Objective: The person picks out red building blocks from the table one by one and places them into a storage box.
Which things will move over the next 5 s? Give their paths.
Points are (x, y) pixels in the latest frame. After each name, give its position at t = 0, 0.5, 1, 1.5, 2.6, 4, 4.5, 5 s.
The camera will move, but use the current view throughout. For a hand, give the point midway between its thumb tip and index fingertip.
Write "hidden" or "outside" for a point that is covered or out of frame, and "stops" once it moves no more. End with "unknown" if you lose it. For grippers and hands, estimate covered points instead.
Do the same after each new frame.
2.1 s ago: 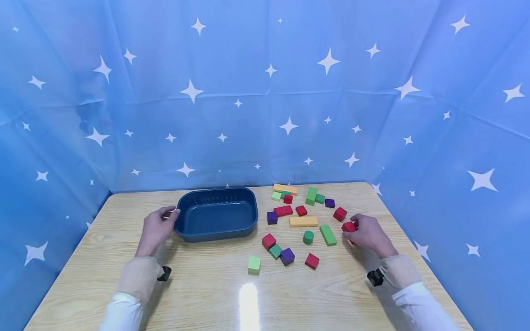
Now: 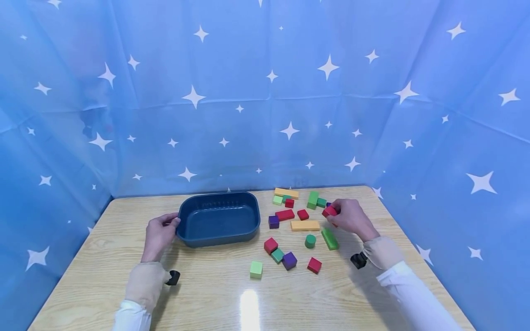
thick red rectangular block: (330, 212) (312, 207) (295, 203) (278, 202) (238, 194) (196, 199) (194, 205) (194, 214)
right hand: (336, 215) (318, 211) (299, 206) (283, 204) (242, 196) (203, 202) (199, 209) (199, 216)

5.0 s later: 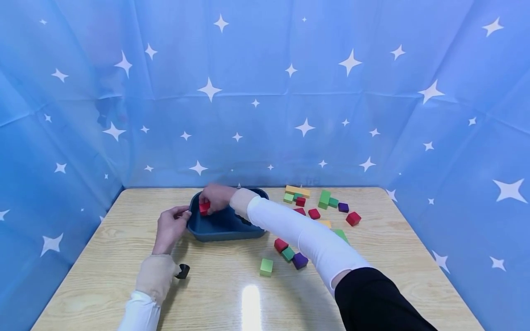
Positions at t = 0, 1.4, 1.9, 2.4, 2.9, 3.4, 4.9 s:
right hand: (210, 211) (208, 214) (216, 208) (236, 196) (263, 189) (285, 190) (304, 200)

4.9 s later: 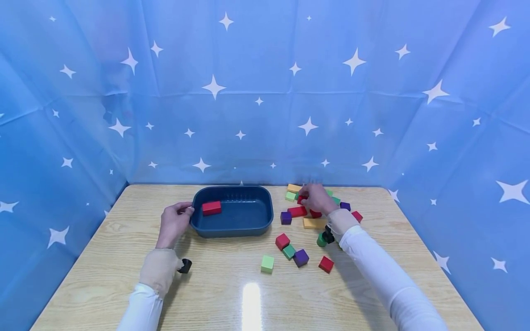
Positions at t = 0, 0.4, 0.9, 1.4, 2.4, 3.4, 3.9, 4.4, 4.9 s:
small red cube: (302, 200) (301, 201) (301, 196) (292, 189) (250, 184) (228, 196) (227, 201) (226, 205) (227, 206)
right hand: (306, 199) (307, 200) (308, 195) (298, 189) (255, 183) (233, 197) (232, 201) (233, 206) (231, 209)

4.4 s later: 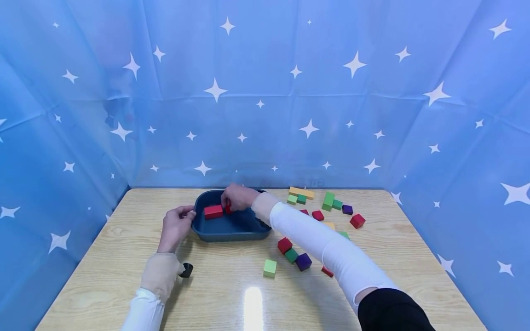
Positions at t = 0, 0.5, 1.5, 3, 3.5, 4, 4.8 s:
right hand: (234, 209) (233, 212) (244, 196) (338, 195) (354, 210) (359, 218) (361, 218)

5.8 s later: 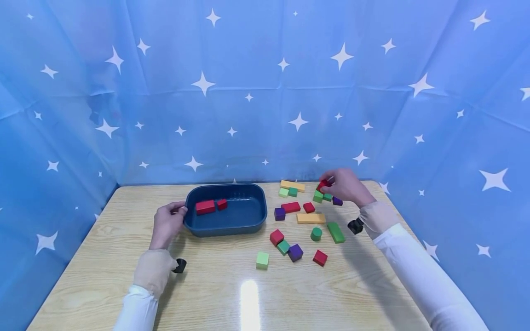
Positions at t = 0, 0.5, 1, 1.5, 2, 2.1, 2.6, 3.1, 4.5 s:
red cube: (323, 187) (297, 175) (274, 172) (249, 175) (236, 181) (236, 182) (232, 189) (231, 197) (233, 203)
right hand: (326, 187) (300, 177) (276, 173) (252, 175) (240, 184) (239, 185) (235, 192) (237, 200) (233, 207)

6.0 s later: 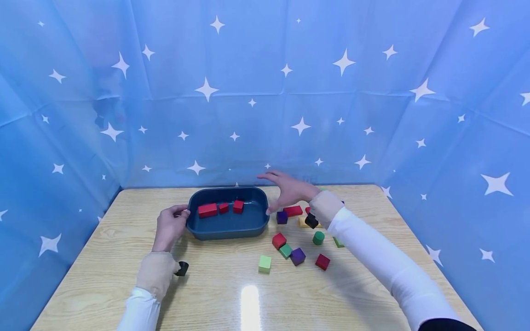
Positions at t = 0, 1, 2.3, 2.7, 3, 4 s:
flat red rectangular block: (292, 211) (292, 211) (292, 209) (290, 201) (284, 193) (257, 190)
right hand: (268, 194) (294, 208) (297, 212) (296, 203) (291, 196) (264, 190)

